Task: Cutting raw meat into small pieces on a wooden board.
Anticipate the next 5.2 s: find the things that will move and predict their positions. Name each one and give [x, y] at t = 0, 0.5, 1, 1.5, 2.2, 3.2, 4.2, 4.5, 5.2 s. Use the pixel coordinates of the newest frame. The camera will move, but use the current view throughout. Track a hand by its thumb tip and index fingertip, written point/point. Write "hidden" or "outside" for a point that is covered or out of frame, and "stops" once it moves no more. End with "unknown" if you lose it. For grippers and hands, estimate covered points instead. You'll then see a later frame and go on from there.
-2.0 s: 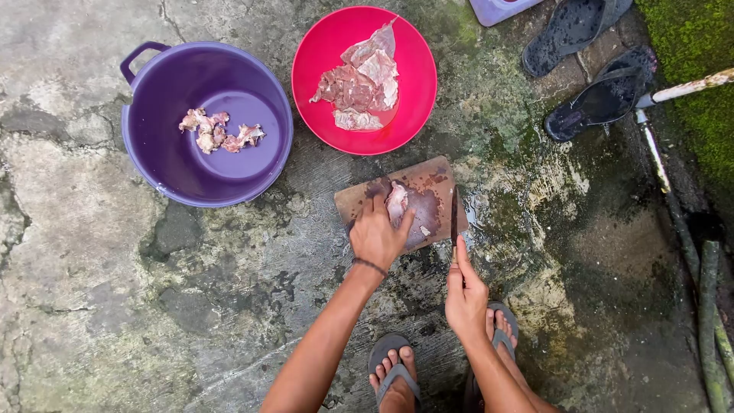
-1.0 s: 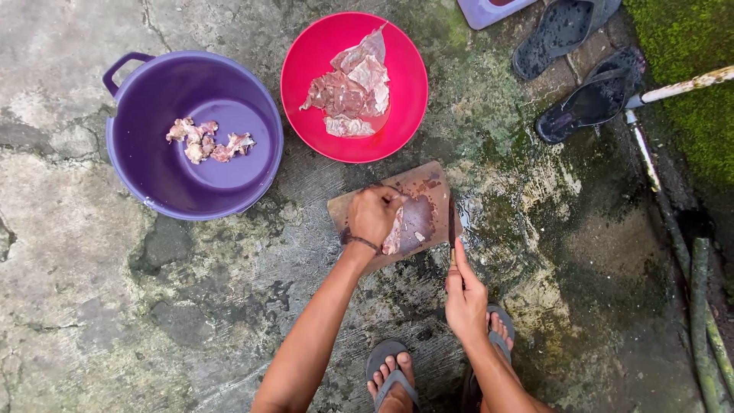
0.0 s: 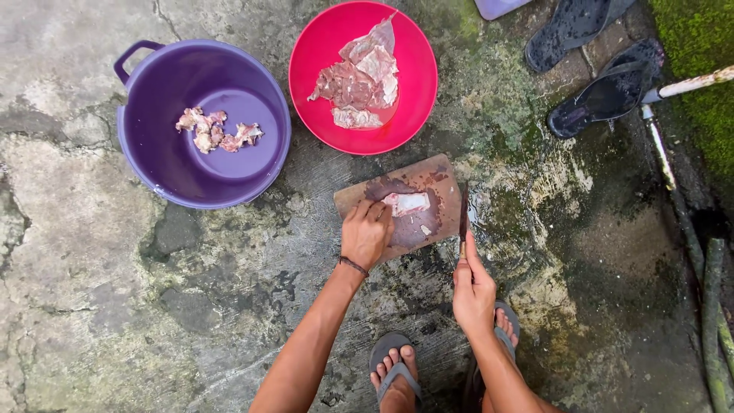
kitchen knife: [463, 224] [465, 216] [446, 108] [450, 138] [454, 161] [461, 155] [435, 167] [419, 172] [405, 201]
pale fatty strip of meat: [406, 203] [410, 205] [385, 164] [382, 135] [377, 92] [377, 92] hidden hidden hidden
large flat slab of red meat: [345, 86] [345, 86] [345, 86] [353, 66] [362, 44] [350, 117] [338, 127] stops
pink fatty chunk of meat: [378, 68] [378, 68] [378, 68] [378, 68] [378, 68] [378, 68] [340, 34] [349, 102] [366, 197]
left hand: [390, 223]/[388, 211] [401, 222]/[396, 195] [376, 183]/[372, 155] [367, 89]/[358, 65] [345, 36]/[331, 30] [355, 102]/[339, 115] [351, 52]/[325, 39] [361, 113]/[335, 116] [362, 213]/[347, 194]
right hand: [462, 264]/[472, 235] [463, 254]/[473, 226] [501, 150]/[468, 108] [467, 185]/[461, 149] [474, 201]/[465, 170] [481, 199]/[472, 165] [457, 202]/[447, 171] [445, 209]/[434, 178] [428, 232]/[416, 205]

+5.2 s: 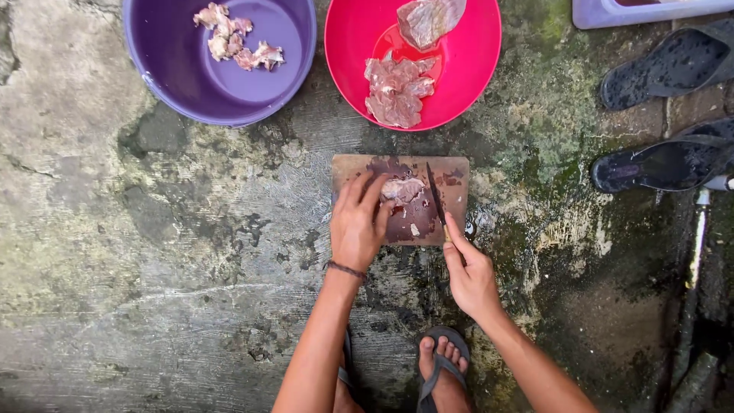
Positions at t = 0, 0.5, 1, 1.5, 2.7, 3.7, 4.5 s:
kitchen knife: [438, 204] [432, 200] [417, 216] [409, 211] [400, 196] [489, 225] [440, 232]
pink fatty chunk of meat: [401, 190] [396, 192] [401, 187] [399, 190] [392, 188] [380, 198] [384, 202]
left hand: [389, 201]/[382, 175] [389, 210]/[385, 180] [396, 199]/[392, 187] [396, 200]/[391, 191] [397, 207]/[394, 195] [439, 212]/[438, 202] [385, 225]/[375, 181]
right hand: [447, 245]/[447, 213] [442, 241]/[444, 211] [428, 254]/[424, 223] [419, 244]/[413, 215] [416, 230]/[409, 201] [486, 271]/[497, 244] [455, 278]/[453, 252]

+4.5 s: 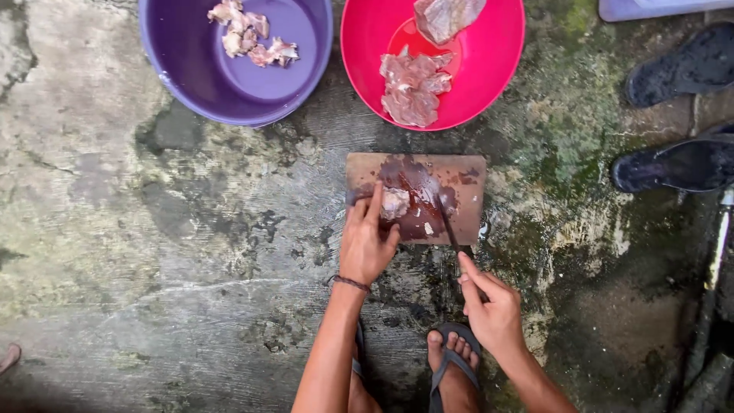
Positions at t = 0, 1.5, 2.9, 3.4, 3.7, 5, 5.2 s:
kitchen knife: [451, 233] [392, 223] [419, 247] [412, 247] [435, 229] [389, 213] [389, 213]
pink fatty chunk of meat: [393, 203] [377, 214] [369, 217] [372, 242] hidden [369, 237] [369, 237]
small pink meat scrap: hidden hidden [387, 217] [387, 217] hidden [369, 182] [368, 181]
left hand: [395, 227]/[385, 182] [377, 222]/[370, 209] [368, 216]/[365, 210] [375, 247]/[370, 230] [384, 226]/[385, 212] [363, 190]/[358, 183] [363, 189]/[358, 183]
right hand: [466, 280]/[463, 253] [416, 254]/[405, 231] [444, 286]/[433, 263] [436, 290]/[427, 264] [455, 278]/[452, 252] [407, 245]/[399, 218] [407, 244]/[399, 219]

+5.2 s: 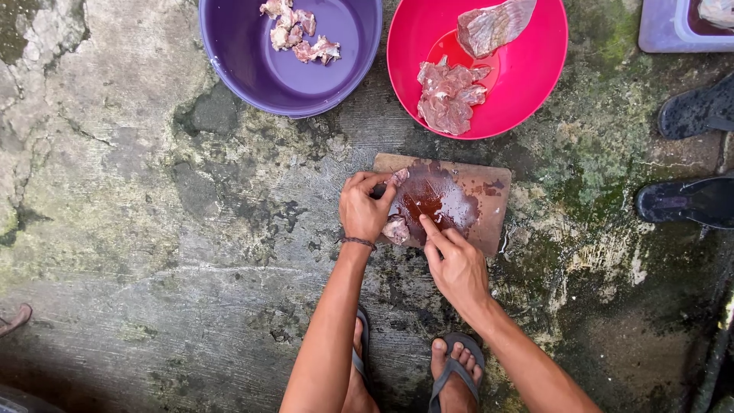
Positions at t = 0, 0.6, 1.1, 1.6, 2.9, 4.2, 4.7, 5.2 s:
kitchen knife: [416, 210] [398, 177] [457, 223] [493, 218] [515, 226] [458, 233] [431, 223] [419, 218]
pink fatty chunk of meat: [396, 231] [396, 231] [396, 231] [396, 231] [396, 231] [407, 236] [409, 200] [404, 196]
small pink meat scrap: [399, 177] [399, 174] [414, 174] hidden [397, 116] hidden hidden hidden
left hand: [393, 184]/[389, 177] [394, 184]/[388, 174] [388, 181]/[385, 176] [413, 157]/[416, 151] [392, 113]/[394, 116] [401, 243]/[403, 224] [403, 206]/[396, 188] [402, 200]/[393, 190]
right hand: [431, 243]/[426, 217] [414, 211]/[407, 187] [476, 264]/[472, 246] [502, 268]/[506, 243] [521, 277]/[528, 251] [473, 283]/[475, 257] [445, 264]/[443, 238] [435, 256]/[431, 231]

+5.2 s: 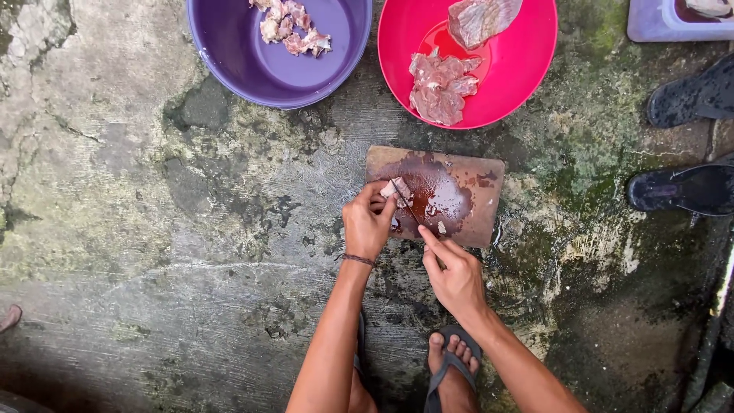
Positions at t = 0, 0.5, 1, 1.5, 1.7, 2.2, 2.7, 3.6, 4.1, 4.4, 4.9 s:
kitchen knife: [412, 213] [416, 215] [394, 191] [395, 194] [421, 217] [432, 231] [444, 249] [432, 236] [420, 214] [431, 232] [475, 233]
pink fatty chunk of meat: [396, 192] [398, 191] [394, 190] [395, 193] [397, 198] [398, 214] [390, 222] [416, 213] [415, 210] [409, 216] [405, 219]
left hand: [394, 196]/[385, 185] [393, 199]/[389, 187] [389, 197]/[385, 193] [389, 200]/[388, 195] [391, 200]/[390, 194] [386, 222]/[384, 217] [385, 226]/[384, 202] [411, 217]/[407, 207] [413, 216]/[409, 205] [409, 216]/[404, 204] [429, 228]/[425, 216]
right hand: [428, 251]/[424, 226] [430, 251]/[424, 225] [419, 229]/[409, 205] [420, 234]/[411, 210] [437, 252]/[428, 227] [458, 269]/[449, 244] [466, 292]/[460, 265] [445, 279]/[444, 252] [429, 248]/[427, 222] [444, 270]/[441, 244] [486, 287]/[489, 260]

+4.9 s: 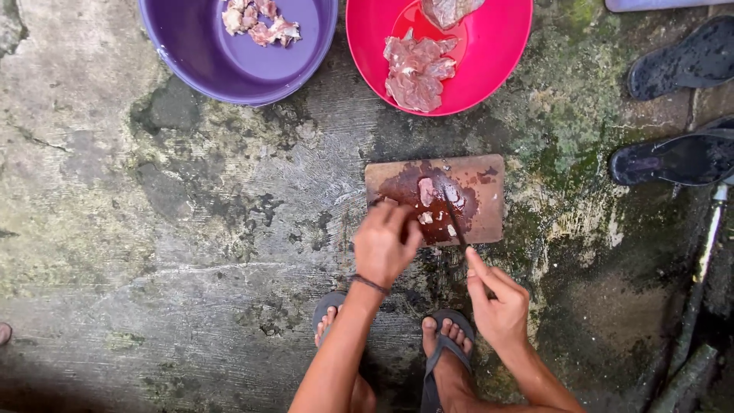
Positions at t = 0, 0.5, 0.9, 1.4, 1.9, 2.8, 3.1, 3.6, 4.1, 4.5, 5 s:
kitchen knife: [455, 223] [463, 226] [425, 240] [419, 234] [409, 223] [435, 248] [434, 229] [408, 227] [408, 227] [453, 226] [476, 225]
pink fatty chunk of meat: [386, 215] [379, 221] [379, 221] [386, 203] [382, 199] [386, 208] [392, 217] [385, 209] [377, 214] [353, 181] [302, 114]
left hand: [410, 222]/[406, 209] [336, 145]/[303, 113] [375, 233]/[365, 228] [392, 210]/[388, 197] [385, 207]/[382, 198] [380, 209]/[381, 202] [391, 217]/[392, 212] [387, 213]/[384, 208] [374, 214]/[374, 213] [397, 218]/[397, 215] [313, 117]/[304, 112]
right hand: [471, 274]/[471, 248] [478, 270]/[479, 244] [445, 279]/[443, 253] [438, 280]/[434, 253] [427, 259]/[420, 234] [466, 291]/[457, 265] [458, 277]/[452, 248] [426, 261]/[418, 236] [429, 262]/[421, 235] [470, 277]/[465, 256] [487, 270]/[491, 246]

